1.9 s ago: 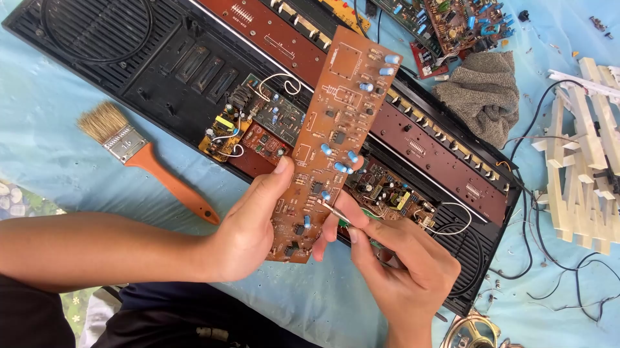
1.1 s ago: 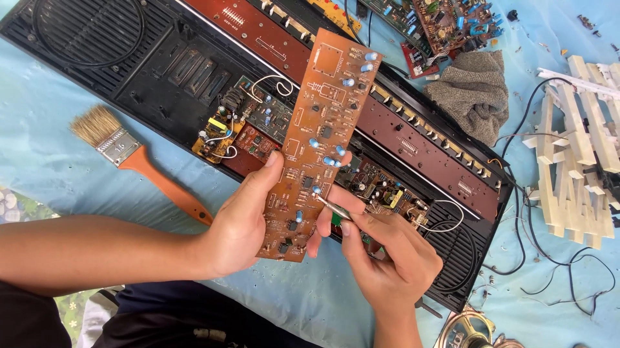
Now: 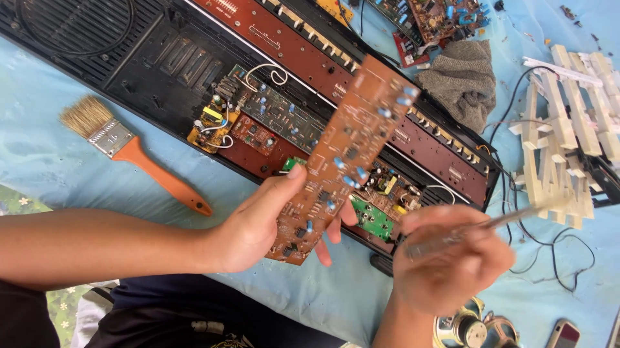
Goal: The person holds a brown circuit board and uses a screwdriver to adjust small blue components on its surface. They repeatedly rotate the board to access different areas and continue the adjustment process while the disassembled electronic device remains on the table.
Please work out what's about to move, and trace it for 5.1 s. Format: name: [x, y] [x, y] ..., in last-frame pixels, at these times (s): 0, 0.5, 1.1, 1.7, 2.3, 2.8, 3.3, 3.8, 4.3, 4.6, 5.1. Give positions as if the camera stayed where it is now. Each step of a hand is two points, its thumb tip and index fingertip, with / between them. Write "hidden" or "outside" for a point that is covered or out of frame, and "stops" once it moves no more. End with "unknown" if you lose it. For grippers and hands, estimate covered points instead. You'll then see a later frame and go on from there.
long brown circuit board with blue capacitors: [341, 159] [378, 283] [356, 260] [357, 265] [358, 267] [357, 265] [356, 260] [352, 250] [357, 249] stops
clear-handled tester screwdriver: [480, 228] outside [402, 300] [400, 296] [396, 287] [395, 285] [391, 298] outside outside outside outside
left hand: [302, 167]/[349, 221] [349, 288]/[383, 279] [321, 271]/[337, 298] [327, 269]/[332, 304] [329, 269]/[338, 300] [328, 268]/[338, 299] [325, 264]/[334, 294] [321, 256]/[341, 287] [325, 258]/[346, 283] [325, 259]/[347, 283] [325, 257]/[350, 277]
right hand: [475, 260]/[469, 238] outside [437, 303]/[405, 290] [445, 305]/[412, 279] [440, 287]/[406, 275] [439, 284]/[403, 275] [442, 312]/[405, 287] outside/[335, 307] [378, 337]/[347, 324] [370, 319]/[338, 320] [375, 336]/[340, 324]

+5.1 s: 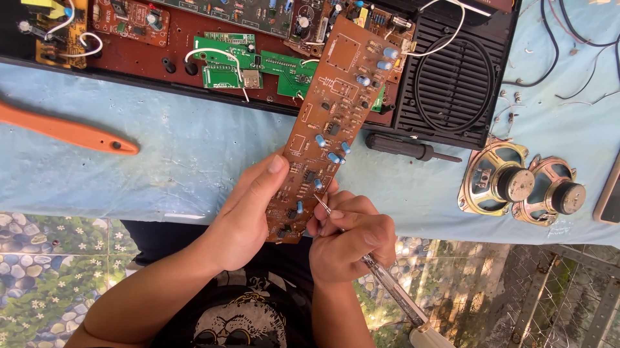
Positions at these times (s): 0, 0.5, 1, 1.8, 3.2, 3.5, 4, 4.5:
clear-handled tester screwdriver: [369, 260] [370, 258] [372, 255] [378, 257] [375, 259] [375, 259] [378, 257] [396, 242]
right hand: [379, 231]/[340, 228] [379, 233]/[343, 227] [388, 231]/[346, 226] [395, 237]/[351, 228] [389, 237]/[347, 227] [389, 237]/[349, 226] [395, 237]/[349, 225] [418, 215]/[370, 220]

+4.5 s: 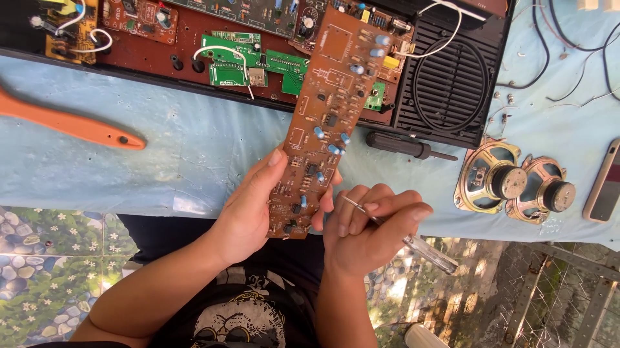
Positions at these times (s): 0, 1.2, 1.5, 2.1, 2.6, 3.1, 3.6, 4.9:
long brown circuit board with blue capacitors: [326, 124] [276, 106] [281, 101] [325, 18] outside [410, 12] outside [507, 77]
clear-handled tester screwdriver: [399, 235] [397, 240] [367, 233] [455, 219] outside [571, 59] [600, 76] outside
left hand: [283, 151]/[335, 177] [318, 196]/[317, 143] [322, 191]/[316, 166] [367, 159]/[379, 152] unknown
right hand: [420, 209]/[373, 215] [400, 217]/[362, 216] [329, 211]/[330, 181] [450, 165]/[442, 163] outside [568, 0]/[556, 2] outside/[600, 19] [580, 10]/[583, 10]

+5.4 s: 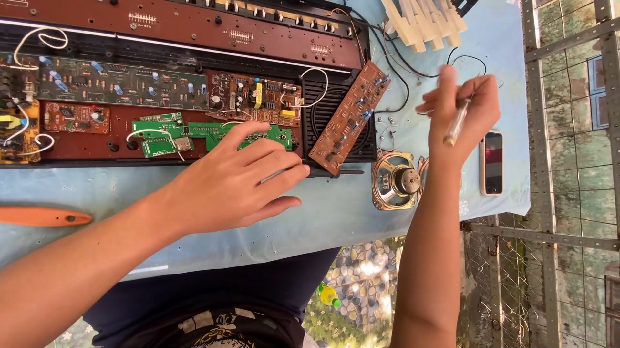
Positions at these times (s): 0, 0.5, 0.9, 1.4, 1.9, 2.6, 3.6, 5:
long brown circuit board with blue capacitors: [350, 118] [350, 120] [352, 121] [372, 146] [321, 204] [299, 214] [290, 213] [290, 213]
clear-handled tester screwdriver: [460, 116] [378, 120] [390, 127] [424, 174] [365, 258] [399, 207] [327, 193] [407, 157]
black screwdriver: [326, 172] [326, 172] [326, 172] [326, 172] [326, 172] [326, 172] [310, 171] [366, 131]
left hand: [302, 200]/[301, 173] [302, 199]/[297, 179] [303, 202]/[295, 183] [306, 241]/[312, 157] [286, 223]/[313, 189] [287, 238]/[293, 207] [250, 150]/[262, 151] [272, 160]/[272, 143]
right hand: [447, 66]/[460, 99] [379, 127]/[380, 114] [374, 125]/[389, 123] [399, 162]/[422, 162] [340, 225]/[366, 228] [394, 172]/[364, 165] [306, 180]/[311, 183] [379, 134]/[401, 121]

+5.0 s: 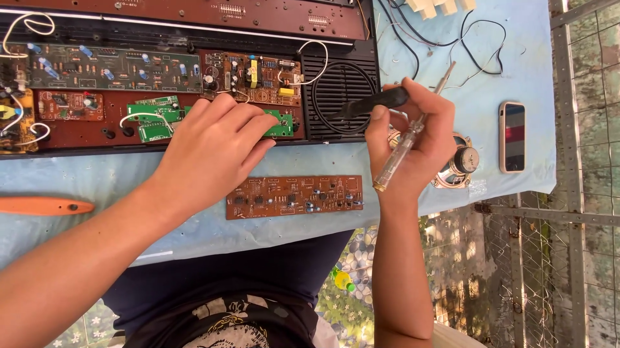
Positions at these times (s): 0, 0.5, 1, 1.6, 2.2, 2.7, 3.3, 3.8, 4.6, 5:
clear-handled tester screwdriver: [414, 130] [394, 114] [369, 95] [388, 136] [387, 122] [393, 190] [441, 226] [516, 196] [533, 180] [531, 183]
black screwdriver: [368, 104] [351, 90] [359, 76] [350, 92] [343, 105] [338, 164] [315, 167] stops
smartphone in a light case: [512, 137] [512, 137] [512, 137] [512, 137] [512, 137] [512, 137] [512, 137] [512, 137] [520, 136] [526, 133]
left hand: [270, 141]/[269, 124] [273, 143]/[273, 123] [271, 145]/[270, 122] [273, 148]/[270, 127] [275, 142]/[267, 131] [282, 153]/[268, 133] [288, 176]/[267, 173] [293, 172]/[288, 157] stops
right hand: [382, 105]/[406, 88] [355, 87]/[381, 65] [348, 87]/[369, 70] [336, 102]/[380, 110] [357, 110]/[351, 81] [364, 172]/[362, 157] [433, 212]/[408, 183] [501, 176]/[517, 186] [508, 161]/[531, 174] [503, 165]/[537, 178]

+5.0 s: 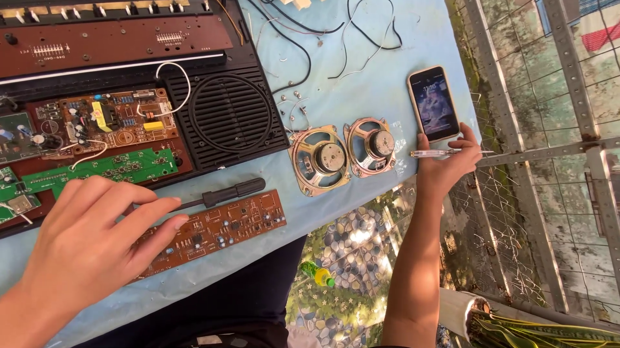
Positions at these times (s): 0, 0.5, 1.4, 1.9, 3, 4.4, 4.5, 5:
long brown circuit board with blue capacitors: [207, 233] [207, 233] [207, 233] [211, 251] [35, 113] outside outside outside
clear-handled tester screwdriver: [448, 153] [444, 152] [360, 252] [276, 254] [108, 63] [57, 59] [58, 33] [11, 145]
smartphone in a light case: [433, 104] [433, 102] [420, 108] [420, 108] [420, 108] [420, 108] [420, 108] hidden
left hand: [180, 218]/[170, 207] [181, 218]/[170, 207] [191, 274]/[170, 240] [177, 275]/[178, 252] outside outside outside unknown
right hand: [421, 140]/[451, 147] [420, 137]/[450, 145] [361, 224]/[358, 234] [241, 247]/[254, 228] [58, 46]/[99, 47] [45, 124]/[13, 51] [44, 105]/[14, 69] [6, 164]/[7, 134]

